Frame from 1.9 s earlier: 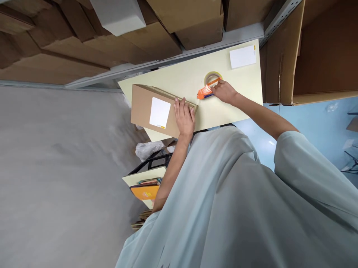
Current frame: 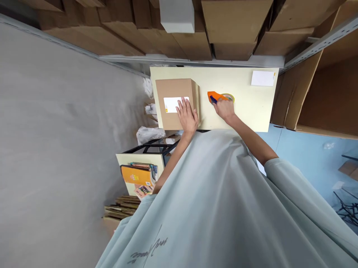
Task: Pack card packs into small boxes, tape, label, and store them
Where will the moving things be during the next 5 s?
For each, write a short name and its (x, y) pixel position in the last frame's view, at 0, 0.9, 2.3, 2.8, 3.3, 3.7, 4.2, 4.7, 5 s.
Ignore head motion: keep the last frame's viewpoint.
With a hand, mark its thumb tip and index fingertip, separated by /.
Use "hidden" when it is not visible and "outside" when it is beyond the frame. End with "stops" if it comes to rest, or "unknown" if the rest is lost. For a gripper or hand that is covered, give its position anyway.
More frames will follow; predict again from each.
small taped cardboard box: (177, 104) (152, 113) (183, 101) (182, 102) (183, 102) (182, 102) (181, 104) (196, 103) (199, 102)
orange and blue tape dispenser: (220, 99) outside hidden hidden hidden hidden outside stops
left hand: (196, 108)/(188, 99) (150, 1)/outside (201, 110)/(194, 101) (204, 110)/(194, 100) (203, 109)/(196, 100) (201, 106)/(193, 96) (177, 66)/(178, 70) (179, 96)/(180, 101) (191, 98)/(183, 96)
right hand: (211, 103)/(214, 103) outside (210, 115)/(209, 119) (203, 112)/(201, 110) (207, 113)/(204, 112) (211, 109)/(208, 112) (207, 113)/(202, 113) (218, 100)/(224, 103) (212, 98)/(226, 101)

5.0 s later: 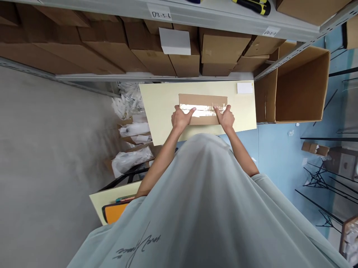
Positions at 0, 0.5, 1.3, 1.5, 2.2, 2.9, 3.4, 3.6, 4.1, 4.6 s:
small taped cardboard box: (203, 109) (205, 110) (212, 100) (212, 97) (212, 106) (212, 100) stops
left hand: (195, 107)/(183, 107) (183, 106)/(186, 109) (197, 121)/(193, 113) (199, 118)/(195, 113) (195, 116)/(188, 111) (197, 105)/(189, 103) (238, 90)/(235, 85) unknown
right hand: (214, 105)/(223, 107) (225, 108)/(220, 109) (228, 115)/(227, 109) (228, 112)/(226, 105) (229, 118)/(229, 108) (234, 99)/(229, 100) (245, 90)/(245, 90) (245, 90)/(243, 91) (245, 91)/(243, 91) (249, 87)/(246, 89)

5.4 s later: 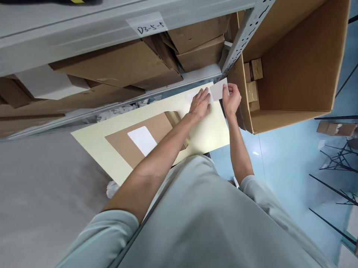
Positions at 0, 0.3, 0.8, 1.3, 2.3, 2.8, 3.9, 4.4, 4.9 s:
white label with yellow mark: (219, 90) (220, 90) (228, 98) (208, 103) outside outside outside outside outside
label backing paper: hidden hidden hidden hidden hidden hidden (57, 169) outside hidden
left hand: (213, 104)/(212, 93) (211, 105)/(210, 90) (209, 109)/(211, 93) (201, 94)/(209, 102) (46, 263)/(79, 219) outside/(24, 259) (38, 179)/(38, 180) outside outside
right hand: (225, 83)/(224, 85) (228, 83)/(225, 87) (238, 97)/(233, 100) (204, 120)/(202, 117) (69, 215)/(94, 194) (21, 237)/(62, 202) (22, 242)/(55, 231) (6, 262)/(65, 228) (58, 234)/(93, 212)

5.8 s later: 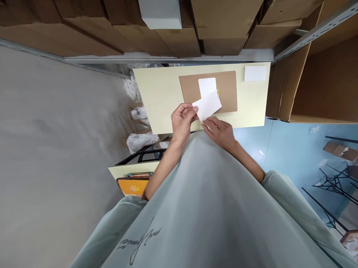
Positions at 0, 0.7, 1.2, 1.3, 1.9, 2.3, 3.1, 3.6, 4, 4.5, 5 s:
white label with yellow mark: (207, 106) (215, 108) (204, 122) (204, 123) (210, 97) (208, 91) stops
left hand: (198, 106)/(191, 109) (202, 114)/(195, 119) (203, 117)/(200, 116) (203, 118)/(200, 118) (205, 97)/(200, 98) (201, 91)/(199, 93) (202, 93)/(200, 95) (200, 93)/(200, 95) (206, 91)/(201, 91) (212, 100)/(209, 83) (209, 102)/(205, 85)
right hand: (200, 124)/(203, 126) (218, 110)/(220, 118) (215, 130)/(218, 132) (216, 130)/(219, 132) (213, 94)/(222, 96) (210, 89)/(218, 90) (212, 90)/(217, 93) (216, 90)/(216, 92) (213, 87)/(214, 88) (211, 90)/(211, 79) (206, 92)/(210, 79)

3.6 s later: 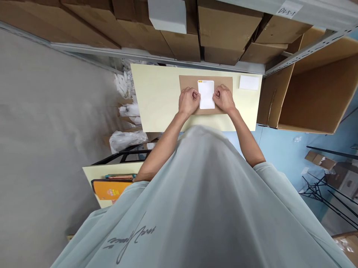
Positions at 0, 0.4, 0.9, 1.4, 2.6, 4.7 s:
small taped cardboard box: (206, 95) (206, 95) (206, 95) (206, 95) (207, 97) (320, 105)
white label with yellow mark: (206, 95) (206, 94) (205, 94) (205, 94) (206, 95) (339, 92)
left hand: (198, 94)/(197, 97) (203, 93)/(199, 93) (209, 101)/(207, 86) (206, 103)/(203, 88) (198, 118)/(185, 103) unknown
right hand: (213, 93)/(213, 95) (210, 90)/(211, 91) (208, 93)/(209, 83) (204, 94)/(209, 83) (221, 114)/(226, 103) (334, 123)/(320, 123)

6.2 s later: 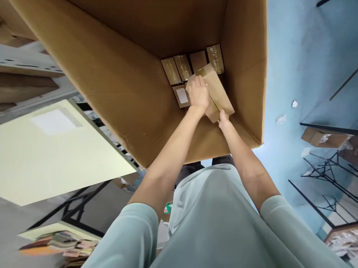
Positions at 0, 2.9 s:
small taped cardboard box: (211, 93) (224, 91)
left hand: (213, 85)/(206, 74) (184, 100)/(179, 99)

